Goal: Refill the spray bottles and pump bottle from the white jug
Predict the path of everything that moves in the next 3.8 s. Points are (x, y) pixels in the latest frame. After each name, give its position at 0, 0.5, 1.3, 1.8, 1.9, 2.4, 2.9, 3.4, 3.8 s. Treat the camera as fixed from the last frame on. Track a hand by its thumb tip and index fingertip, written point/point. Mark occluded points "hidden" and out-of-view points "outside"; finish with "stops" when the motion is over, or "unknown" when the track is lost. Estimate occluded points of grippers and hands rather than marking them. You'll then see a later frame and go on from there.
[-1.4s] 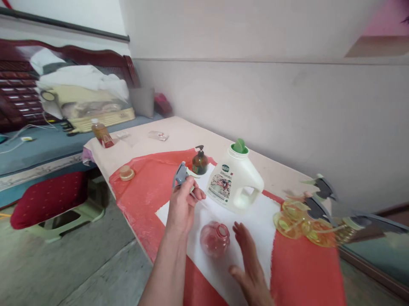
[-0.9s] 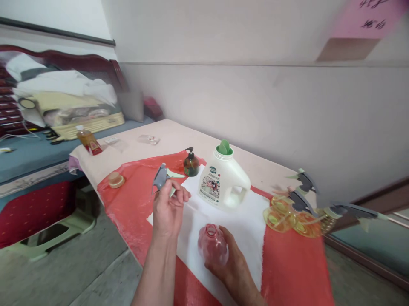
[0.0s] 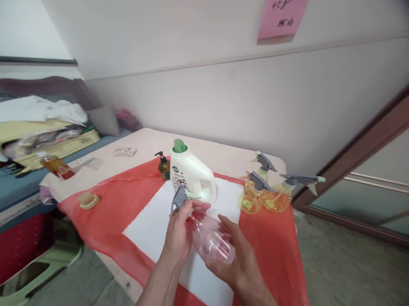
clear pink spray bottle body: (212, 240) (211, 240) (200, 238) (198, 236) (201, 238) (199, 237) (199, 235) (200, 240) (207, 242)
grey trigger spray head with tube: (179, 199) (175, 200) (162, 200) (162, 200) (165, 199) (162, 200) (163, 200) (167, 199) (185, 208)
left hand: (191, 201)/(199, 204) (190, 201)/(194, 208) (177, 198)/(180, 207) (176, 199)/(178, 208) (179, 199)/(181, 208) (177, 199)/(178, 208) (176, 199)/(179, 206) (179, 200)/(184, 206) (196, 208)/(201, 208)
right hand: (213, 254)/(220, 219) (208, 254)/(219, 226) (205, 255)/(214, 222) (209, 249)/(209, 225) (219, 233)/(201, 233) (221, 229)/(203, 229) (212, 247)/(213, 220) (197, 267)/(208, 224) (209, 252)/(214, 220)

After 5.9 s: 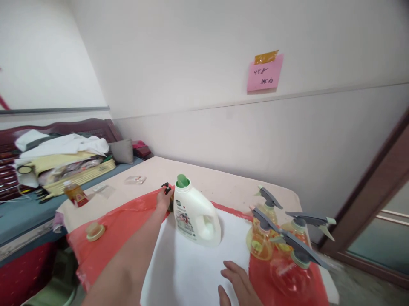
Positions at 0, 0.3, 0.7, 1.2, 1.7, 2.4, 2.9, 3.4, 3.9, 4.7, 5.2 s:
dark green pump bottle body: (170, 202) (147, 208) (218, 305) (202, 288) (190, 293) (193, 287) (188, 285) (167, 272) (163, 274) stops
black pump head with white stem: (166, 186) (114, 204) (183, 243) (166, 243) (161, 241) (160, 241) (103, 251) (91, 249) (98, 246) stops
left hand: (167, 184)/(167, 186) (134, 197)/(135, 200) (203, 251)/(203, 246) (182, 240)/(188, 249) (180, 238)/(183, 250) (176, 237)/(181, 246) (116, 237)/(120, 240) (107, 236)/(112, 238) (114, 233)/(119, 237) stops

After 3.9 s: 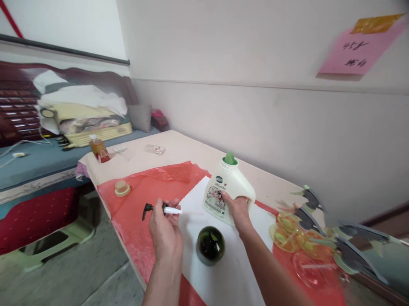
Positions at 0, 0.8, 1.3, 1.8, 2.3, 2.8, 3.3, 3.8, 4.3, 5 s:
white detergent jug with green spout: (229, 190) hidden hidden (320, 292) (323, 288) (324, 289) (323, 287) (323, 286) (328, 286) (329, 285)

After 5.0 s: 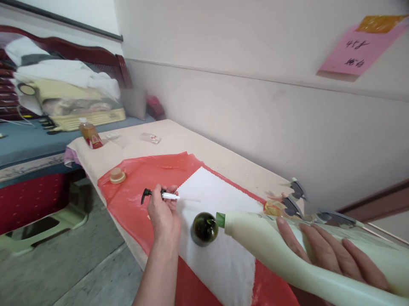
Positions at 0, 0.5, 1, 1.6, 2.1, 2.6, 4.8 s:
white detergent jug with green spout: (310, 257) (311, 256) (310, 255) (302, 248) (299, 245) (295, 239) (238, 179)
black pump head with white stem: (150, 193) (150, 193) (150, 192) (150, 193) (150, 193) (150, 193) (157, 188)
left hand: (160, 185)/(163, 189) (160, 185)/(164, 189) (160, 185)/(163, 189) (159, 185)/(163, 188) (160, 185)/(163, 188) (159, 185)/(163, 188) (169, 182)/(172, 187)
right hand: (307, 262)/(284, 228) (308, 266)/(284, 228) (309, 264)/(282, 226) (293, 252)/(269, 221) (291, 254)/(263, 223) (282, 243)/(257, 219) unknown

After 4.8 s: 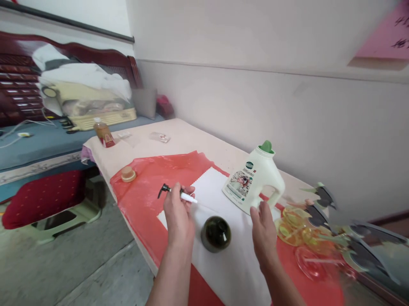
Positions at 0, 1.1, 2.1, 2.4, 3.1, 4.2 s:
dark green pump bottle body: (216, 234) (263, 258) outside (330, 296) outside outside
black pump head with white stem: (167, 189) (238, 207) (268, 217) (265, 213) (268, 218) (272, 220)
left hand: (179, 183)/(183, 188) (254, 213)/(256, 223) (274, 224)/(276, 229) (271, 222)/(268, 223) (277, 232)/(280, 232) (281, 234)/(287, 239)

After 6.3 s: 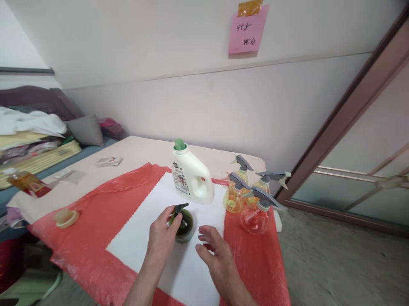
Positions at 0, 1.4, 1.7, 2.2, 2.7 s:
dark green pump bottle body: (183, 226) (225, 220) (226, 219) stops
black pump head with white stem: (179, 209) (230, 204) (234, 202) stops
left hand: (182, 215)/(181, 209) (198, 227)/(199, 229) (197, 226)/(199, 229) (196, 228)/(197, 228) (192, 230)/(199, 236)
right hand: (198, 243)/(199, 231) (224, 212)/(225, 204) (230, 214)/(238, 197) (208, 248)/(197, 238) (203, 249)/(196, 248)

